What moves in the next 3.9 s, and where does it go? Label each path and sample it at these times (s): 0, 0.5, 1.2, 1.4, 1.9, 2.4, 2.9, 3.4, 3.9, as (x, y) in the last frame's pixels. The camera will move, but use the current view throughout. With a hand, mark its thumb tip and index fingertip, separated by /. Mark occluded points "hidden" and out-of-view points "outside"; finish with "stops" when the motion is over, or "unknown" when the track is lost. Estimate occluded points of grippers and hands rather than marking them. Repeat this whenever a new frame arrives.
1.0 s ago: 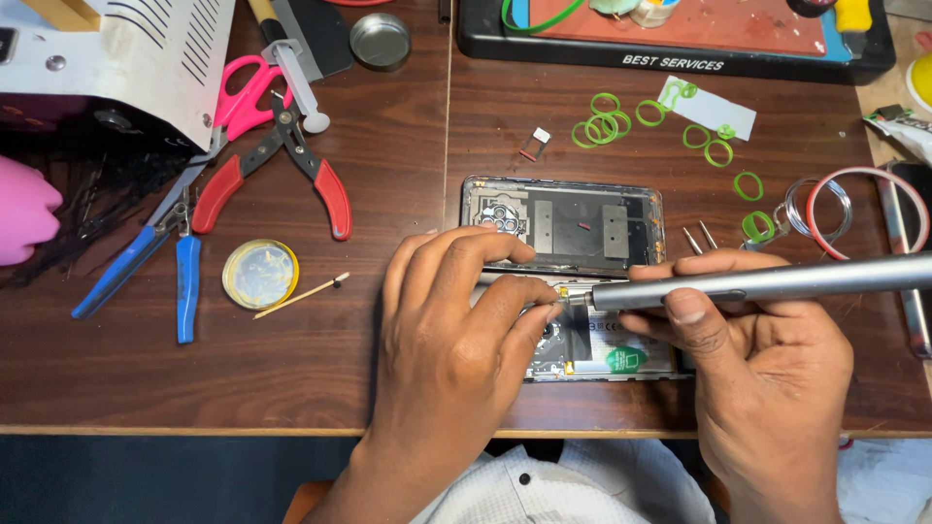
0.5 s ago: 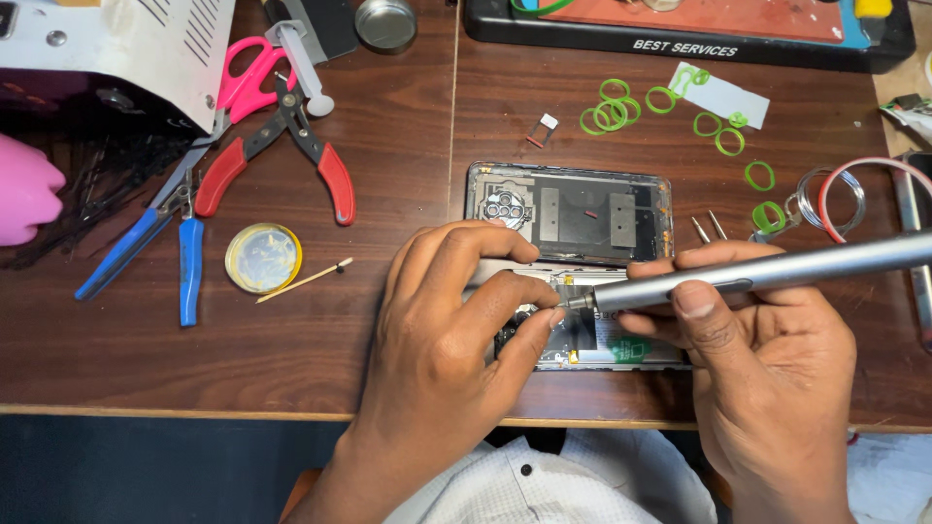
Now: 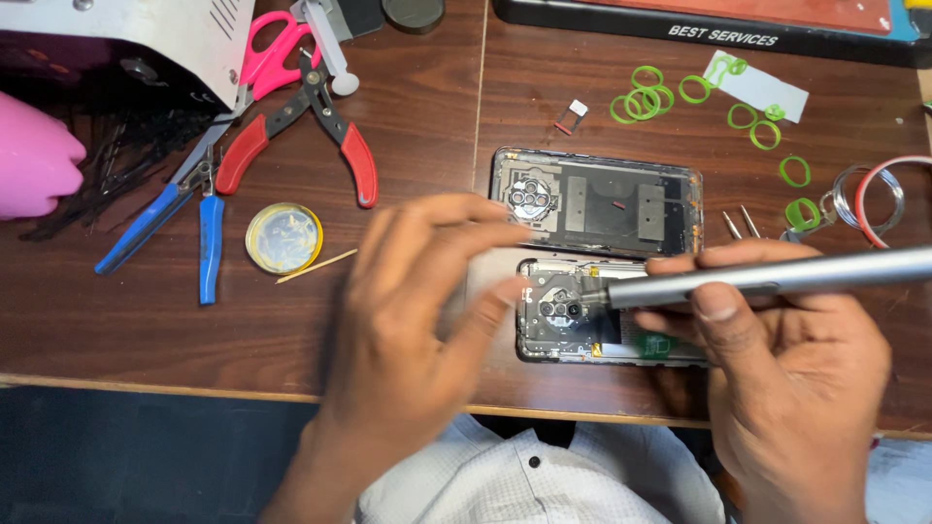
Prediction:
silver electric screwdriver: (779, 277) (746, 325) (717, 338) (711, 335) (702, 305) (695, 287) (697, 292) (710, 309) (766, 202)
left hand: (518, 284)/(509, 237) (474, 311)/(468, 295) (511, 362)/(516, 306) (511, 362)/(516, 305) (515, 357)/(517, 302) (515, 356)/(516, 302) (515, 355)/(516, 300) (510, 356)/(515, 304) (508, 357)/(511, 306)
right hand: (707, 285)/(712, 261) (687, 319)/(720, 298) (634, 336)/(657, 306) (619, 342)/(631, 305) (612, 334)/(614, 291) (608, 320)/(603, 283) (611, 331)/(601, 294) (620, 341)/(617, 291) (662, 222)/(679, 183)

